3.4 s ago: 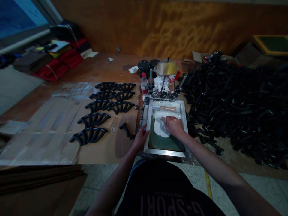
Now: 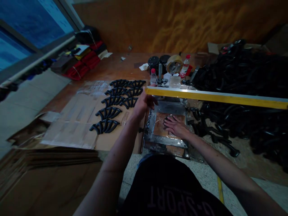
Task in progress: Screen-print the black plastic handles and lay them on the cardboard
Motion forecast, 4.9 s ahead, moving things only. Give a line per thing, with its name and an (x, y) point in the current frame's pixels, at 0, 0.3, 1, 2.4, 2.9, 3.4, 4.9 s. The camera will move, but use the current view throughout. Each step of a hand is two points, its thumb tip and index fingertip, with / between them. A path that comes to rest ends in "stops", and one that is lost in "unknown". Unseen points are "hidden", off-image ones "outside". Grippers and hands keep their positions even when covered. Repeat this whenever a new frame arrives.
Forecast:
aluminium screen-printing frame: (194, 96) (179, 122) (191, 97) (191, 97) (191, 97) (180, 122) (186, 107)
ink-covered squeegee: (175, 82) (175, 82) (174, 119) (180, 84) stops
black plastic handle: (169, 122) hidden hidden (131, 124) stops
black plastic handle: hidden hidden hidden (198, 117) (179, 119) hidden (171, 123)
left hand: (145, 92)/(154, 95) (154, 116)/(156, 114) (156, 124)/(155, 121) (138, 126)/(140, 129) unknown
right hand: (168, 128)/(165, 124) (200, 105)/(198, 101) (176, 123)/(174, 124) (187, 124)/(186, 120) (182, 121)/(178, 118) (198, 112)/(194, 112) (198, 101)/(196, 102)

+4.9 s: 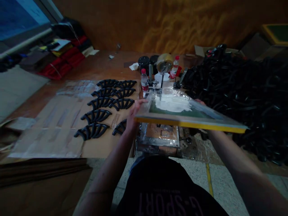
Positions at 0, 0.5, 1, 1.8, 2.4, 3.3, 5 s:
aluminium screen-printing frame: (176, 108) (179, 99) (179, 99) (170, 123) (167, 123) (178, 106) (169, 95)
ink-covered squeegee: (167, 90) (167, 90) (167, 90) (167, 90) (166, 127) (168, 85) (168, 85)
black plastic handle: (129, 123) (129, 123) (129, 123) (129, 123) (129, 123) hidden (133, 114)
black plastic handle: (123, 125) (123, 125) (123, 125) (123, 125) (123, 125) hidden (127, 115)
black plastic handle: (120, 128) (120, 128) (120, 128) (120, 128) (120, 128) (120, 128) (121, 116)
black plastic handle: (163, 125) (151, 131) (119, 131) (118, 132) (118, 132) (118, 132) (114, 117)
black plastic handle: hidden (194, 126) (193, 121) hidden hidden (164, 123) (112, 120)
right hand: (188, 101)/(186, 102) (161, 129)/(161, 129) (188, 123)/(190, 120) unknown

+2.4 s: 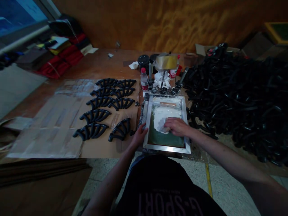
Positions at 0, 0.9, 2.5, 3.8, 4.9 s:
aluminium screen-printing frame: (166, 124) (179, 106) (169, 95) (169, 95) (172, 122)
ink-covered squeegee: (166, 128) (168, 85) stops
black plastic handle: (129, 123) hidden (132, 114) stops
black plastic handle: (126, 125) hidden (126, 115) stops
black plastic handle: (122, 128) (122, 128) (120, 116) stops
black plastic handle: (118, 133) (118, 133) (113, 117) (117, 117) (117, 117)
black plastic handle: hidden (163, 124) (111, 121) stops
left hand: (149, 128)/(146, 124) (133, 95)/(145, 98) (117, 122)/(117, 128) (129, 132)/(127, 132) (144, 115)/(147, 116)
right hand: (168, 127)/(165, 129) (183, 109)/(182, 109) (125, 122)/(131, 118) (193, 128)/(189, 124) (189, 114)/(184, 115)

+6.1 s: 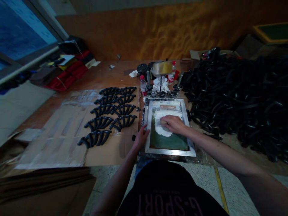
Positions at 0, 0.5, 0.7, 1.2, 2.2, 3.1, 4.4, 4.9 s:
aluminium screen-printing frame: (168, 127) (180, 99) (177, 99) (177, 99) (170, 125) (176, 98) stops
ink-covered squeegee: (163, 123) (164, 88) (164, 88) (164, 88) (164, 88) (164, 132) (163, 88) (163, 88)
black plastic handle: hidden (165, 126) (164, 125) (125, 135) (133, 137) stops
black plastic handle: hidden hidden hidden (187, 120) hidden hidden (129, 140) (129, 139)
black plastic handle: hidden hidden hidden hidden hidden hidden (196, 117) (182, 123)
left hand: (149, 130)/(147, 125) (139, 100)/(144, 98) (154, 118)/(157, 120) (131, 138)/(129, 141) (146, 124)/(147, 121) (150, 129)/(147, 125) (131, 134)/(132, 139) unknown
right hand: (164, 126)/(160, 122) (182, 112)/(182, 114) (166, 128)/(167, 127) (187, 119)/(187, 120) (189, 111)/(186, 108) (167, 132)/(162, 131) (194, 123)/(192, 120) (182, 124)/(183, 121)

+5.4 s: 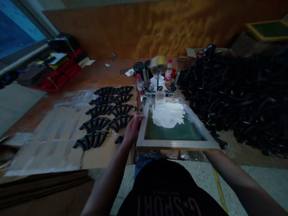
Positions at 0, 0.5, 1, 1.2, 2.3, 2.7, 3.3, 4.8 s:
aluminium screen-printing frame: (171, 121) (167, 125) (167, 125) (167, 125) (172, 98) (172, 98) (170, 123) (175, 108)
ink-covered squeegee: (160, 100) (160, 117) (162, 131) (160, 113) (164, 88) stops
black plastic handle: hidden hidden hidden hidden (193, 116) (174, 122) hidden (164, 126)
left hand: (138, 116)/(144, 116) (148, 130)/(145, 124) (148, 129)/(145, 125) (147, 128)/(145, 123) (123, 140)/(128, 143) (126, 138)/(125, 144) (140, 122)/(145, 121) (134, 104)/(142, 103)

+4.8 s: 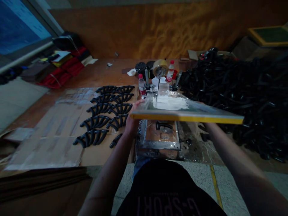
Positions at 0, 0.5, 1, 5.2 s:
aluminium screen-printing frame: (176, 108) (175, 98) stops
black plastic handle: (164, 125) (151, 134) hidden hidden
left hand: (135, 103)/(143, 102) (148, 133)/(152, 136) unknown
right hand: (187, 104)/(186, 105) (160, 132)/(159, 131) (198, 125)/(195, 118) unknown

